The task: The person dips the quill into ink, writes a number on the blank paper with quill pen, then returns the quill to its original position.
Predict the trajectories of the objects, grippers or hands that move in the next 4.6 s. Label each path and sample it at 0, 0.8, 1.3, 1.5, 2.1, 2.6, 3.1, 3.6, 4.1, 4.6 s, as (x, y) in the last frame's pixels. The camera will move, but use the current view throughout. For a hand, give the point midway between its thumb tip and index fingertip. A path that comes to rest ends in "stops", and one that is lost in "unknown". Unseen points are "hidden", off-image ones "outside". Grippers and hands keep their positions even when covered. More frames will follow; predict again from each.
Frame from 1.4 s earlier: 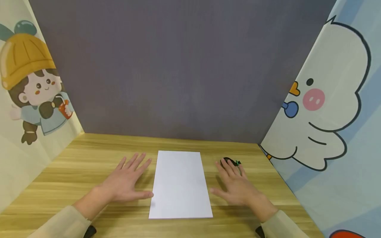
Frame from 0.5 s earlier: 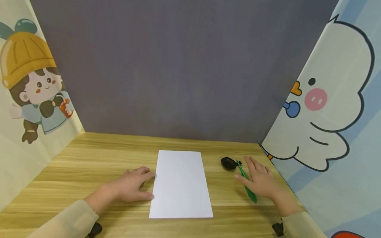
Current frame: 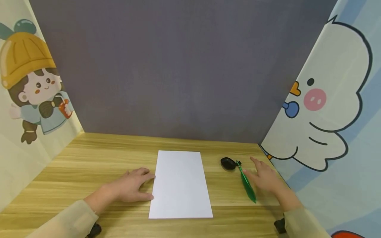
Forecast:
green feather quill pen: (246, 182) (247, 183) (247, 183) (247, 183) (247, 183) (250, 178) (258, 165) (256, 157) (252, 152) (253, 153)
right hand: (250, 165) (244, 172) (242, 173) (243, 173) (246, 174) (246, 170) (246, 167) (245, 162) (244, 161) (242, 163)

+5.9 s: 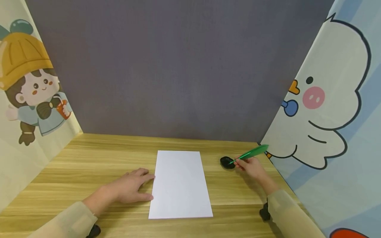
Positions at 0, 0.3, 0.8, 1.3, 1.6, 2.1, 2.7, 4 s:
green feather quill pen: (249, 154) (249, 154) (249, 154) (236, 152) (226, 151) (212, 151) (206, 149) (202, 147)
right hand: (238, 161) (238, 161) (236, 159) (223, 159) (213, 159) (201, 158) (196, 156) (192, 154)

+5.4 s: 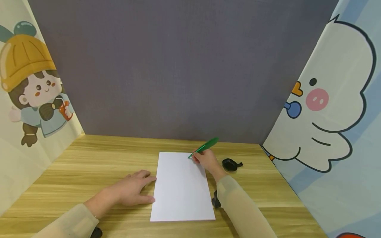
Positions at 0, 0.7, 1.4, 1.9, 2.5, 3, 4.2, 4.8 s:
green feather quill pen: (204, 147) (204, 148) (203, 148) (202, 148) (200, 149) (199, 149) (197, 151) (196, 152)
right hand: (195, 154) (195, 155) (195, 155) (193, 155) (191, 156) (190, 157) (188, 159) (187, 161)

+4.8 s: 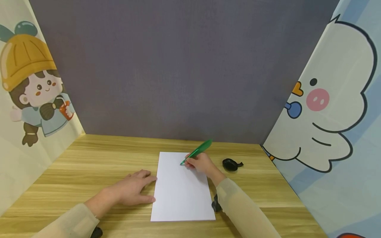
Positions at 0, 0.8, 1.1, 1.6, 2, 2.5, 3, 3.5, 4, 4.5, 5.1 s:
green feather quill pen: (196, 152) (195, 153) (195, 154) (194, 154) (193, 156) (192, 157) (191, 158) (190, 160) (190, 161) (190, 164) (190, 166)
right hand: (188, 160) (186, 163) (185, 163) (184, 165) (182, 166) (182, 167) (181, 169) (181, 171) (180, 174) (180, 178) (181, 181)

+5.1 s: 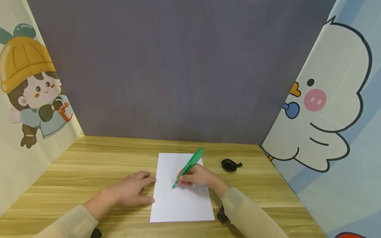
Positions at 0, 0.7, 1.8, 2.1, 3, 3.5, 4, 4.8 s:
green feather quill pen: (189, 167) (190, 170) (193, 174) (195, 174) (199, 176) (202, 175) (206, 174) (209, 173)
right hand: (180, 181) (181, 185) (185, 189) (187, 190) (191, 191) (194, 191) (199, 190) (202, 189)

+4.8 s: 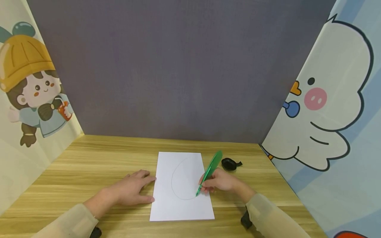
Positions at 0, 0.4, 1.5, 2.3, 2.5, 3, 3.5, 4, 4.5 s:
green feather quill pen: (209, 172) (211, 171) (214, 166) (215, 162) (214, 161) (213, 159) (211, 158) (208, 156) (205, 156)
right hand: (202, 188) (204, 187) (207, 180) (206, 175) (206, 173) (205, 171) (203, 169) (199, 167) (196, 167)

